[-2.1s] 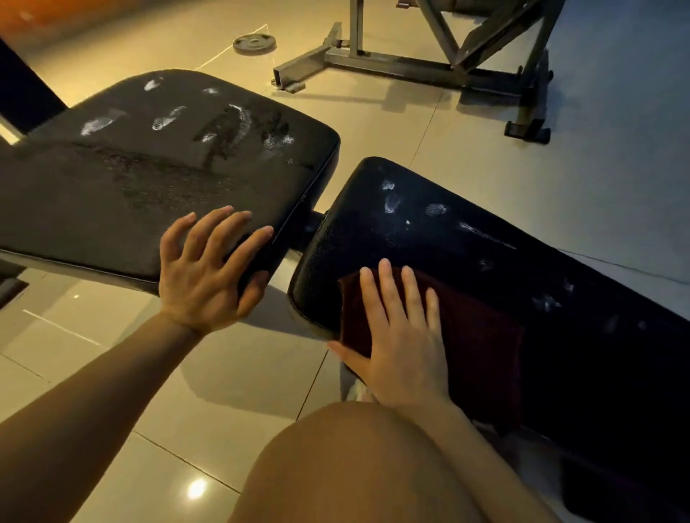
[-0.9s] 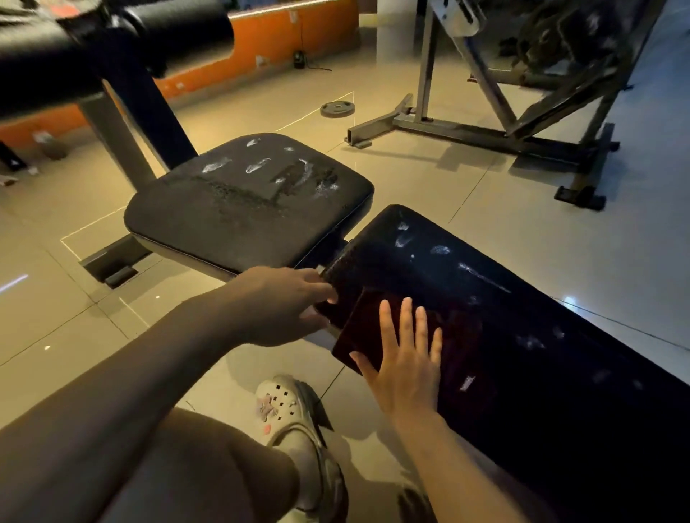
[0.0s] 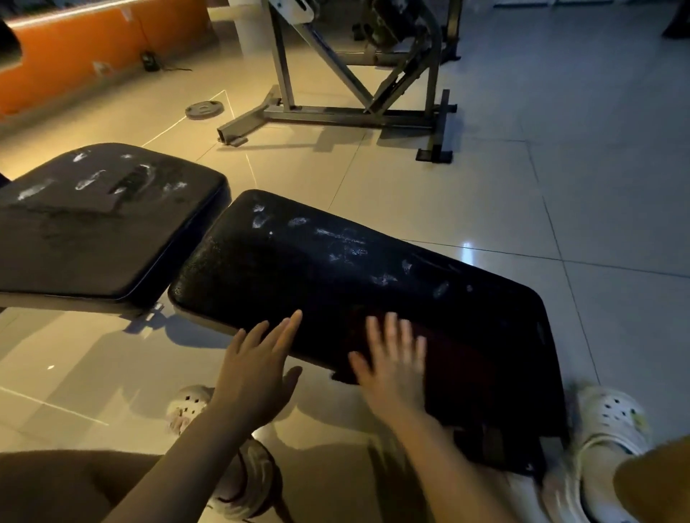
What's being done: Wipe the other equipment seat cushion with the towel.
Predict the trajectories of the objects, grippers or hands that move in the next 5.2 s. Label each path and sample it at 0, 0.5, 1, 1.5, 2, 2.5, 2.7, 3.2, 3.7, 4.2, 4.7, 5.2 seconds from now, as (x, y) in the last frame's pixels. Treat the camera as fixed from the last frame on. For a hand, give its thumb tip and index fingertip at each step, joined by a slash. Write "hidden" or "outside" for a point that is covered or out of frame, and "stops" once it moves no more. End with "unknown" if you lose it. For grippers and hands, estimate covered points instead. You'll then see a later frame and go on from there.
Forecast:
dark red towel: (415, 361) (399, 362) (500, 378) (452, 359) (383, 339) (281, 315) (258, 304) (234, 285) (251, 288) (241, 301) (242, 289) (307, 313)
left hand: (296, 388)/(295, 318) (291, 384)/(302, 342) (388, 330)/(384, 313) (333, 312)/(313, 285) (293, 332)/(285, 312) (140, 318)/(148, 292) (147, 311)/(151, 283) (170, 296)/(171, 280) (199, 335)/(205, 305) (239, 384)/(242, 350) (237, 301)/(224, 296) (255, 305)/(261, 294)
right hand: (358, 353)/(376, 312) (348, 351)/(368, 313) (448, 346)/(467, 322) (413, 336)/(433, 309) (323, 324)/(351, 294) (235, 332)/(255, 288) (205, 319)/(233, 279) (197, 265)/(211, 235) (247, 249)/(246, 236) (255, 262)/(236, 253) (210, 240)/(175, 243) (300, 221)/(289, 230)

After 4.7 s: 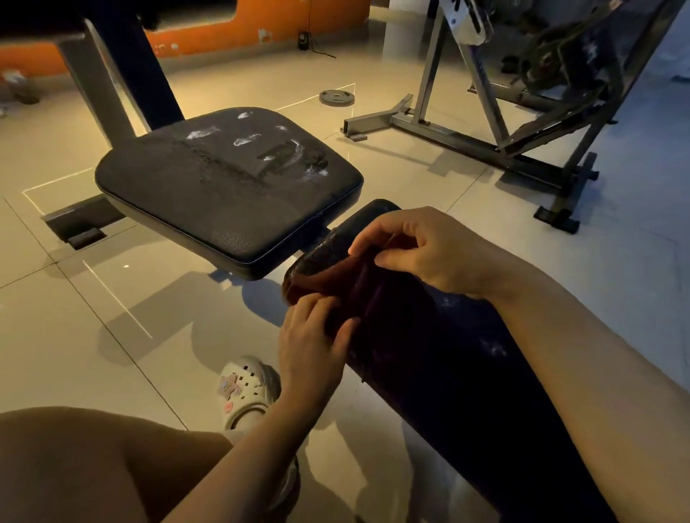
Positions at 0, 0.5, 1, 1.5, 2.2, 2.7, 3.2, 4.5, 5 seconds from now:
dark red towel: (372, 313) (444, 376) (368, 310) (418, 351) outside (497, 427) (363, 291) (258, 229) (167, 178)
left hand: (352, 315)/(340, 304) (394, 343)/(403, 335) (302, 292)/(304, 283) (371, 335)/(370, 319) (483, 480)/(503, 459) (419, 410)/(425, 381) (331, 288)/(323, 281) (289, 231)/(310, 214) (187, 166)/(193, 145)
right hand: (372, 257)/(347, 252) (469, 271)/(453, 276) (332, 307)/(350, 284) (389, 345)/(406, 312) outside (456, 426)/(472, 385) (335, 296)/(329, 262) (297, 229)/(308, 218) (303, 244)/(312, 224)

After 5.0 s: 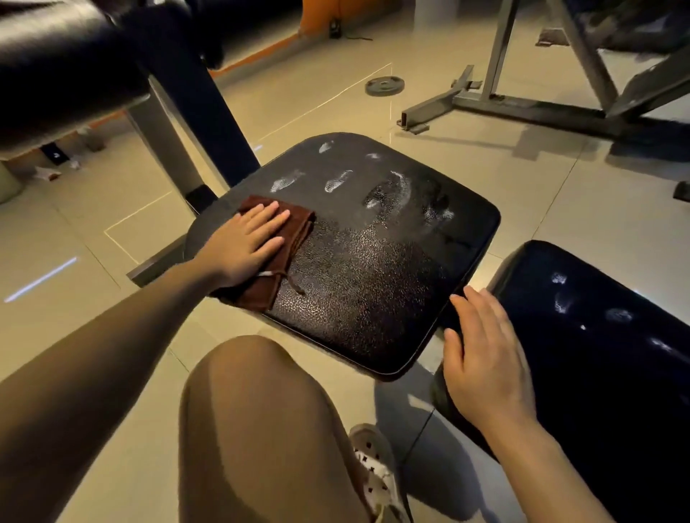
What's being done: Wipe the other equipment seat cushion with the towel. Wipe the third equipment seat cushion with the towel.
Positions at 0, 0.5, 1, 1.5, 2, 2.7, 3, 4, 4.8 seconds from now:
dark red towel: (262, 253) (329, 281) (241, 220) (245, 261) (364, 319) outside hidden hidden hidden
left hand: (286, 239)/(282, 203) (353, 287)/(370, 248) (257, 197)/(248, 176) (255, 240)/(228, 223) (402, 324)/(370, 269) outside unknown
right hand: (451, 329)/(455, 295) (399, 291)/(400, 274) (391, 289)/(398, 266) (390, 292)/(394, 272) (472, 329)/(460, 302) outside unknown

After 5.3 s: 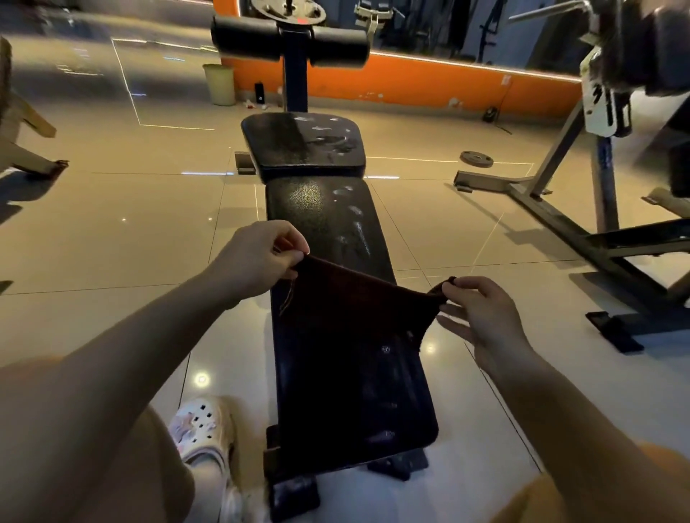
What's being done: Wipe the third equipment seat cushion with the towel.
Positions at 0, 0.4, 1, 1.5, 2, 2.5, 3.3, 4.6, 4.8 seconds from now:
dark red towel: (350, 313) (369, 293) (403, 280) (498, 354) (496, 368) (462, 358) (409, 400) (395, 412) (411, 405)
left hand: (298, 254)/(309, 252) (317, 235)/(313, 230) (348, 259)/(345, 252) (400, 414)/(409, 412) (435, 428)/(436, 424) (475, 440)/(477, 437) (464, 487)/(466, 486) (359, 477)/(331, 430) (352, 481)/(333, 429)
right hand: (444, 289)/(449, 284) (467, 237)/(472, 239) (466, 242)/(459, 236) (532, 305)/(535, 302) (502, 294)/(506, 293) (431, 282)/(430, 287) (383, 438)/(358, 408) (380, 464)/(354, 438) (421, 455)/(392, 428)

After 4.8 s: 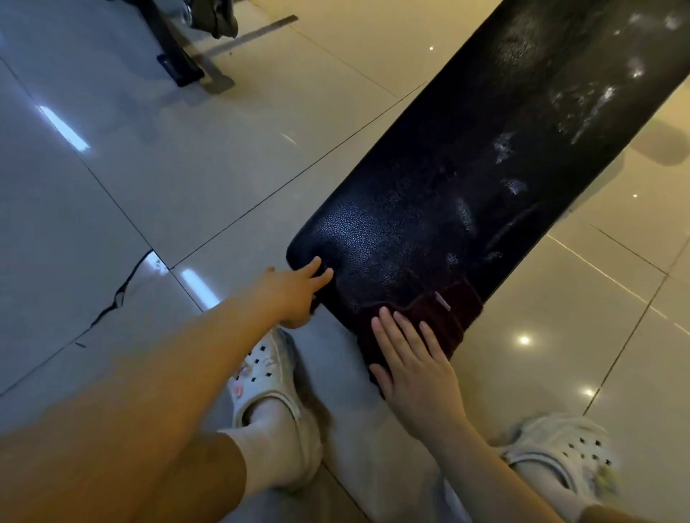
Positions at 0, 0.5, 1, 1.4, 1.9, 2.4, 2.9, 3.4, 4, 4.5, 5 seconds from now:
dark red towel: (418, 329) (400, 310) (405, 314) (423, 330) (430, 299) (448, 286) (429, 308) (443, 296) (462, 272) (514, 214) (466, 248)
left hand: (302, 303)/(334, 263) (305, 308)/(333, 270) (347, 254)/(357, 227) (345, 254)/(358, 225) (345, 253)/(356, 223) (344, 254)/(356, 222) (346, 256)/(356, 223) (349, 253)/(356, 224) (346, 256)/(356, 223) (408, 195)/(407, 167) (403, 195)/(405, 171)
right hand: (375, 365)/(381, 323) (352, 338)/(354, 301) (342, 323)/(350, 288) (370, 350)/(384, 314) (382, 272)/(409, 242) (440, 236)/(474, 209) (440, 266)/(482, 242) (442, 264)/(485, 247) (424, 250)/(458, 226) (504, 155)/(545, 125) (431, 221)/(460, 195)

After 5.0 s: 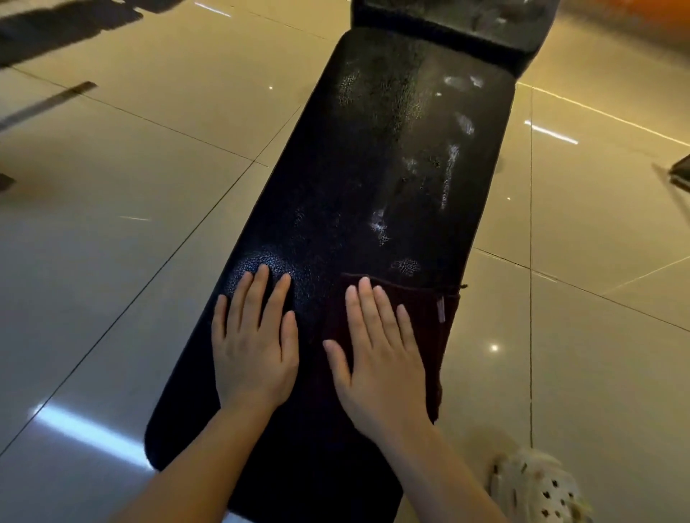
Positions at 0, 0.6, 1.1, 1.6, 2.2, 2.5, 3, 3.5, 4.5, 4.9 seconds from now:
dark red towel: (383, 356) (390, 331) (395, 319) (396, 302) (392, 312) (394, 307) (394, 310) (392, 304) stops
right hand: (332, 336)/(353, 289) (349, 317)/(366, 271) (358, 302)/(372, 256) (360, 253)/(375, 212) (361, 293)/(381, 251) (350, 252)/(374, 211) (346, 265)/(371, 222) (344, 250)/(364, 209) (337, 239)/(363, 199) (337, 237)/(365, 198)

